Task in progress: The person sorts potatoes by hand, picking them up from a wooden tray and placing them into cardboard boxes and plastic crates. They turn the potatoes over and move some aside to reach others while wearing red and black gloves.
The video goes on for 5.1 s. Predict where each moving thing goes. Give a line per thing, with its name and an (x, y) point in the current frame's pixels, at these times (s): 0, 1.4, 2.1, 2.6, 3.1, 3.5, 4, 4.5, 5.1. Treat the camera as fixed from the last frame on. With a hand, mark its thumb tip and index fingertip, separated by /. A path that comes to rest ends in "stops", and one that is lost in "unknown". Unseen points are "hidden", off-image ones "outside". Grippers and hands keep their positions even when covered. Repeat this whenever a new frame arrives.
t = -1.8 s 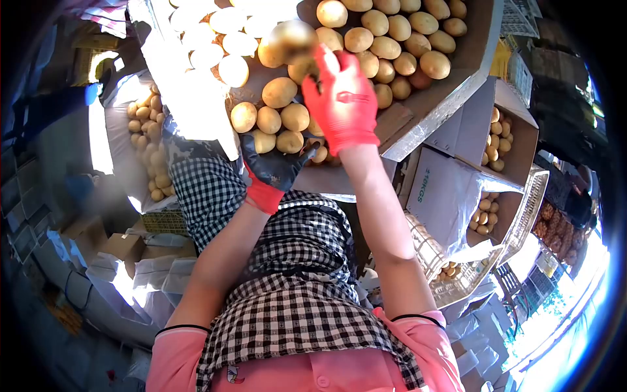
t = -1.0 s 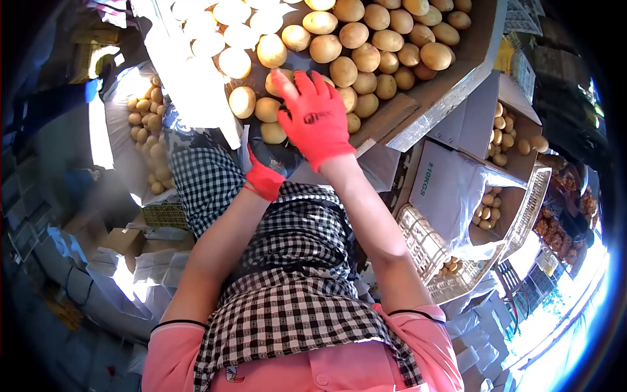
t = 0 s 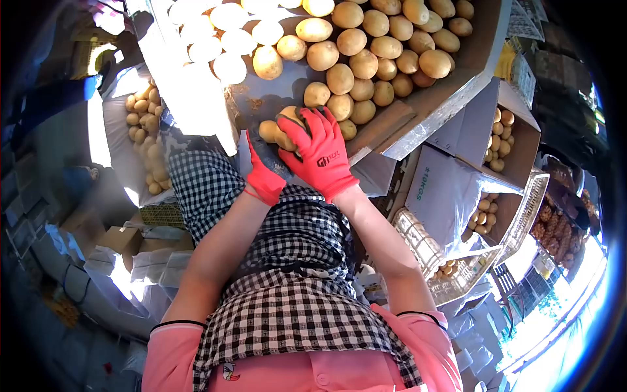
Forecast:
yellow potato: hidden (320, 65) (306, 82) (363, 103) hidden hidden hidden hidden hidden
left hand: (253, 115)/(284, 106) (248, 107)/(287, 101) (246, 101)/(283, 95) (271, 108)/(282, 91) (254, 110)/(288, 100) (263, 115)/(284, 109) (258, 119)/(274, 110) (246, 110)/(279, 97) (253, 107)/(281, 94)
right hand: (285, 146)/(282, 117) (276, 117)/(305, 77) (323, 84)/(317, 51) (400, 113)/(388, 79) (435, 88)/(468, 75) (301, 133)/(324, 102) (296, 100)/(339, 74) (292, 90)/(291, 64) (256, 108)/(273, 70)

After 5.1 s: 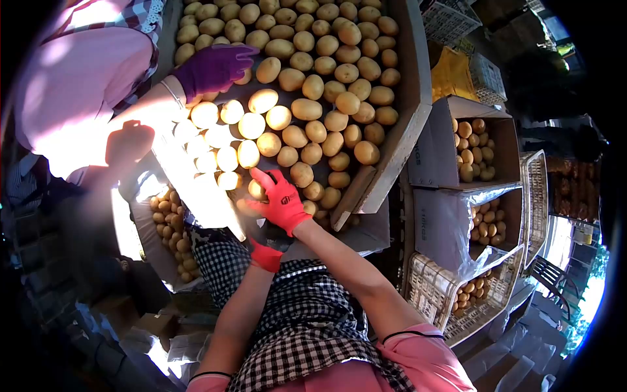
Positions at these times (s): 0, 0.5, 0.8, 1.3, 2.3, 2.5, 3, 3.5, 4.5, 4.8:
yellow potato: hidden hidden hidden hidden hidden hidden (201, 150) (259, 157) hidden hidden
left hand: (250, 202)/(270, 187) (246, 208)/(278, 193) (254, 217)/(276, 200) (267, 217)/(278, 202) (245, 210)/(263, 198) (245, 209)/(274, 200) (242, 203)/(279, 192) (247, 200)/(273, 187) (257, 202)/(276, 193) (260, 207)/(281, 197)
right hand: (251, 203)/(255, 172) (336, 118)/(341, 95) (299, 125)/(302, 99) (289, 188)/(302, 155) (255, 173)/(281, 138) (236, 144)/(254, 115) (227, 132)/(234, 125) (249, 167)/(267, 131) (479, 116)/(510, 112) (321, 161)/(333, 132)

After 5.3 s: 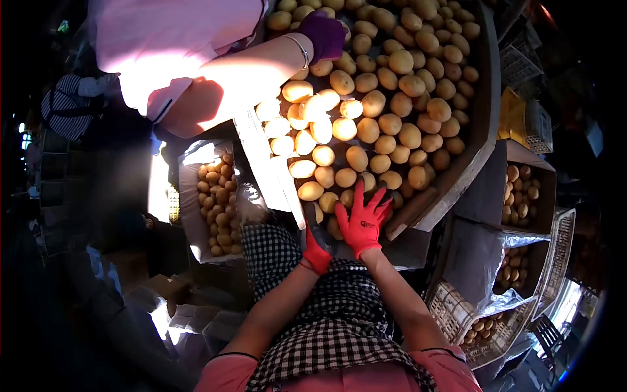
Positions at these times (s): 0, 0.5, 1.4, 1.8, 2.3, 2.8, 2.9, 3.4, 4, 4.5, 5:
yellow potato: hidden hidden hidden (335, 144) (335, 144) (335, 144) (335, 144) (335, 144) (335, 189) (404, 210) (534, 211)
left hand: (312, 203)/(331, 192) (318, 210)/(325, 206) (311, 215)/(321, 205) (312, 200)/(327, 192) (303, 197)/(331, 196) (308, 191)/(328, 185) (309, 192)/(333, 187) (313, 200)/(329, 191) (306, 192)/(332, 183) (330, 209)/(325, 192) (320, 190)/(344, 181)
right hand: (344, 199)/(370, 175) (356, 167)/(378, 145) (341, 206)/(361, 181) (342, 197)/(372, 174) (349, 182)/(375, 158) (339, 204)/(362, 180) (346, 195)/(375, 173) (342, 187)/(364, 166) (337, 200)/(343, 172) (352, 228)/(346, 194) (513, 208)/(533, 208)

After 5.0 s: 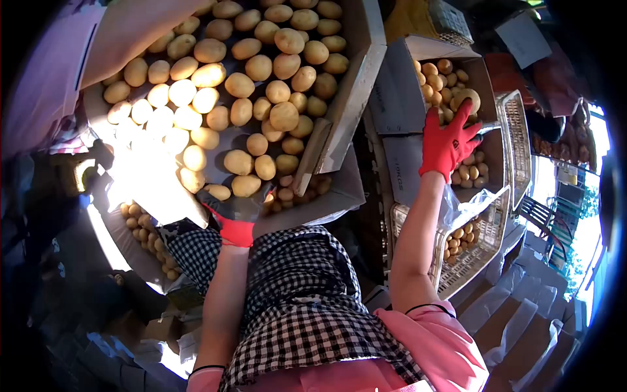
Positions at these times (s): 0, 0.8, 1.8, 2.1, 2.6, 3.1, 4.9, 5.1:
yellow potato: hidden hidden hidden hidden hidden hidden (244, 168) (286, 178)
left hand: (203, 181)/(229, 157) (191, 194)/(217, 167) (211, 192)/(225, 170) (205, 200)/(218, 185) (208, 199)/(216, 186) (207, 194)/(222, 179) (210, 194)/(228, 170) (226, 183)/(233, 162)
right hand: (438, 106)/(465, 98) (208, 136)/(203, 107) (239, 182)/(240, 147) (223, 174)/(231, 137) (223, 162)/(232, 120) (223, 134)/(238, 96) (230, 169)/(237, 140) (262, 194)/(276, 156)

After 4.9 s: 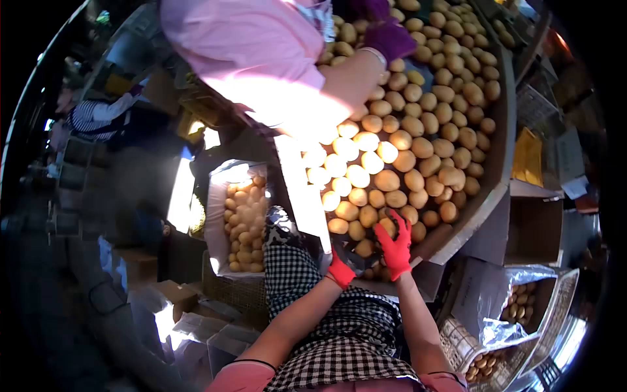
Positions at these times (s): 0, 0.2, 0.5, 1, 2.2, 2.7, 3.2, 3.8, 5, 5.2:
yellow potato: (386, 228) (431, 248) (516, 302) hidden hidden hidden hidden hidden hidden hidden
yellow potato: hidden hidden hidden hidden (363, 180) (338, 173) (432, 184) hidden hidden hidden
left hand: (345, 231)/(364, 222) (362, 230)/(369, 219) (361, 228)/(367, 220) (381, 249)/(376, 227) (335, 220)/(358, 215) (343, 218)/(358, 215) (362, 230)/(362, 215) unknown
right hand: (377, 223)/(390, 206) (411, 251)/(435, 233) (490, 305)/(528, 292) (465, 243)/(481, 228) (373, 216)/(401, 195) (343, 166)/(357, 157) (444, 177)/(441, 167) (425, 166)/(428, 143) (410, 195)/(431, 169) (407, 199)/(431, 179)

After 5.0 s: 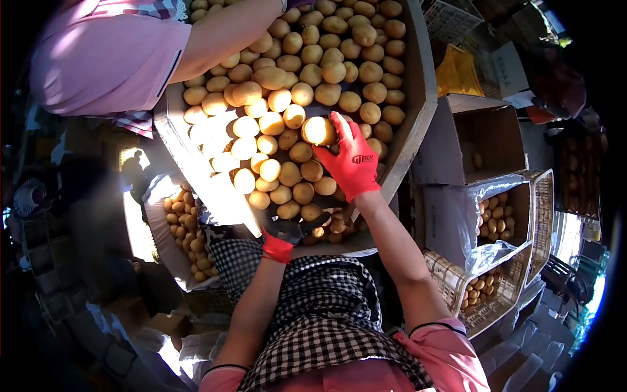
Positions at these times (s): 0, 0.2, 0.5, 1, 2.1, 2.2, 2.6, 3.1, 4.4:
round yellow potato: (317, 130) (319, 136) (402, 182) hidden hidden hidden hidden hidden hidden
yellow potato: hidden hidden hidden hidden (453, 134) (469, 138) hidden hidden hidden
left hand: (305, 214)/(285, 188) (295, 212)/(285, 192) (306, 212)/(289, 185) (283, 207)/(292, 193) (247, 201)/(284, 181) (247, 202)/(284, 181) (262, 206)/(275, 194) (262, 203)/(275, 196) (291, 201)/(286, 180)
right hand: (317, 148)/(330, 112) (317, 153)/(339, 122) (391, 168)/(410, 149) (295, 212)/(305, 177) (427, 136)/(463, 127) (418, 139)/(450, 126) (302, 212)/(300, 185) (283, 165)/(305, 132) (327, 184)/(336, 150)

